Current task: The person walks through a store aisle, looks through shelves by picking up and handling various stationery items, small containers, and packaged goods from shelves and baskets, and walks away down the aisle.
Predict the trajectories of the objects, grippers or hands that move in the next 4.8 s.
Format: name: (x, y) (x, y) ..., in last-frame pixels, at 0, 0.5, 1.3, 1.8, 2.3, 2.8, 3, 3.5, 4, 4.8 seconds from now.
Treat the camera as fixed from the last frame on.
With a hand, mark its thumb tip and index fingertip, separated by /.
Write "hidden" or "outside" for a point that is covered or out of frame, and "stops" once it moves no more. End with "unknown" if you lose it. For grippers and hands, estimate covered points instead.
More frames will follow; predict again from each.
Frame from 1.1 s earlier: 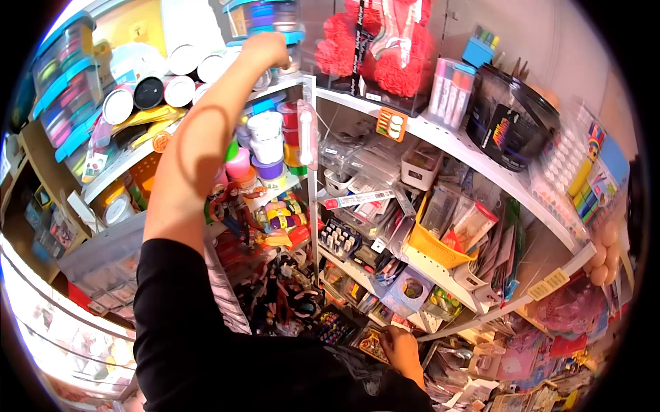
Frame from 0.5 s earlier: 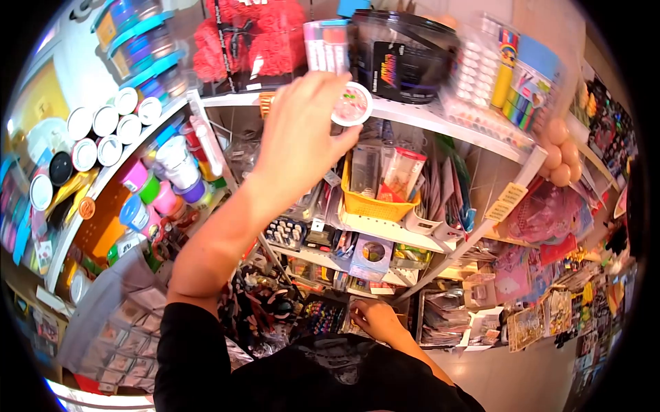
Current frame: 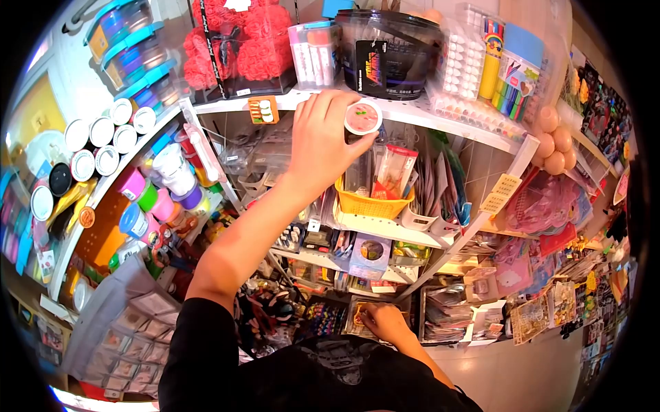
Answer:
small round tub with white-rimmed lid: (362, 118) (370, 118) (188, 115) (180, 115) (154, 136) (146, 144) stops
left hand: (370, 132)/(358, 102) (378, 133)/(364, 101) (199, 120)/(172, 107) (188, 120)/(165, 112) (160, 144)/(140, 129) (151, 152)/(135, 136) (151, 151)/(134, 136) (151, 150)/(133, 136) (152, 151)/(133, 137) (269, 314)/(267, 320)
right hand: (362, 318)/(365, 312) (361, 318)/(363, 312) (358, 319)/(360, 311) (355, 319)/(357, 311) (352, 318)/(355, 311) (353, 317)/(354, 310) (354, 318)/(355, 310) (356, 317)/(357, 310) (357, 316)/(358, 309) (316, 315)/(327, 312)

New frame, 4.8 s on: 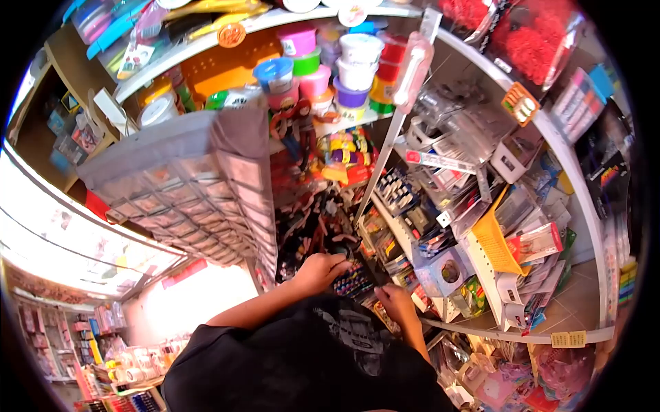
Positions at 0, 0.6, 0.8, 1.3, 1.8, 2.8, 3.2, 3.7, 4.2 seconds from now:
left hand: (350, 265)/(340, 266) (314, 276)/(308, 277) (316, 290)/(310, 293) (298, 320)/(295, 323) (251, 379)/(251, 377) outside outside outside outside
right hand: (377, 291)/(385, 295) (351, 287)/(353, 297) (356, 294)/(359, 302) (360, 298)/(365, 300) (342, 301)/(349, 302) (238, 357)/(241, 351) (209, 381)/(208, 373) outside outside

